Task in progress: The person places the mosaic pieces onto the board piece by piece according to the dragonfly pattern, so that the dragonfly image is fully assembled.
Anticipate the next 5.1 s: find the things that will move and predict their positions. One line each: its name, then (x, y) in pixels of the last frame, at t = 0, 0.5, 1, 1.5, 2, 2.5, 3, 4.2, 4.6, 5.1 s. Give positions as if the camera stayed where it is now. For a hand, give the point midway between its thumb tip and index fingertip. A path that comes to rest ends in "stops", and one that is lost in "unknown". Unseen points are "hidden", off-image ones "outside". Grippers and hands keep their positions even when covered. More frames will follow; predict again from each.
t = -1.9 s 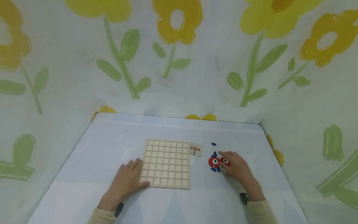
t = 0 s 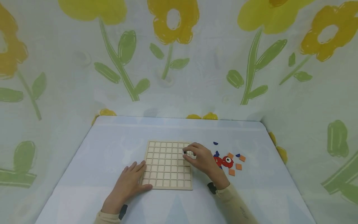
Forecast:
round white eye piece: (185, 152) (172, 147) (164, 147) (163, 149) stops
right hand: (182, 154) (168, 149) (160, 149) (160, 151) (160, 151) (160, 151) (173, 151) (229, 158) (229, 161) (227, 163)

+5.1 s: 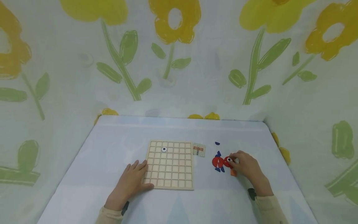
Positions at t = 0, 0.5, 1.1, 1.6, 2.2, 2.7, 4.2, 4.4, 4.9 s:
round white eye piece: (229, 160) (228, 159) (220, 153) (207, 151) (194, 151) (189, 148) (170, 150) stops
right hand: (229, 163) (228, 163) (219, 156) (206, 153) (193, 152) (186, 149) (168, 150) stops

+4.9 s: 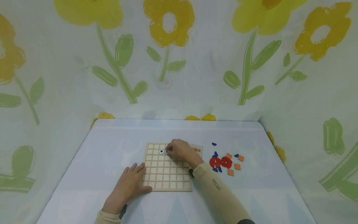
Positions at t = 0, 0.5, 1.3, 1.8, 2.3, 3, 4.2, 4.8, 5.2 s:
right hand: (165, 152) (165, 152) (165, 152) (171, 151) (192, 154) (212, 163) (208, 163) (208, 161) (206, 159)

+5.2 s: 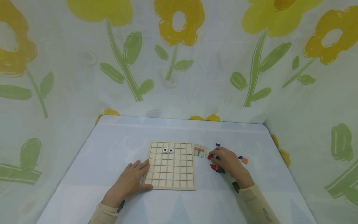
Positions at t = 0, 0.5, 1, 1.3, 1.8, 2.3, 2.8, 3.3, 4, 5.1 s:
red quarter-circle piece: (210, 157) (198, 153) (180, 152) (169, 154) (165, 156) stops
right hand: (209, 160) (197, 154) (179, 154) (167, 156) (163, 157) (163, 158) (163, 158) (166, 156) (196, 158) (212, 169)

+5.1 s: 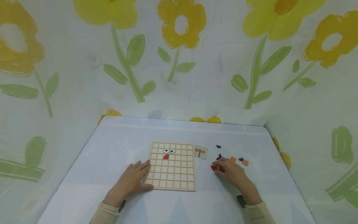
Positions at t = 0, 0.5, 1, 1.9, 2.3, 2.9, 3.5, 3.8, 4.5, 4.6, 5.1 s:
red quarter-circle piece: (214, 168) (214, 167) (213, 167) (199, 163) (188, 160) (170, 160) (165, 162) stops
right hand: (213, 170) (211, 171) (211, 171) (197, 166) (185, 163) (167, 163) (163, 163) (163, 164) (163, 164) (163, 164) (170, 161)

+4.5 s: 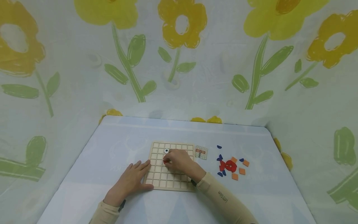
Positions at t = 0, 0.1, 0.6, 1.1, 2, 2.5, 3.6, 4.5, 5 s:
red quarter-circle piece: (222, 163) (222, 163) (222, 163) (222, 163) (223, 163) (218, 162) (214, 162) (203, 158) (187, 151)
right hand: (163, 164) (163, 164) (170, 162) (195, 156) (222, 165) (217, 166) (212, 165) (201, 160) (185, 153)

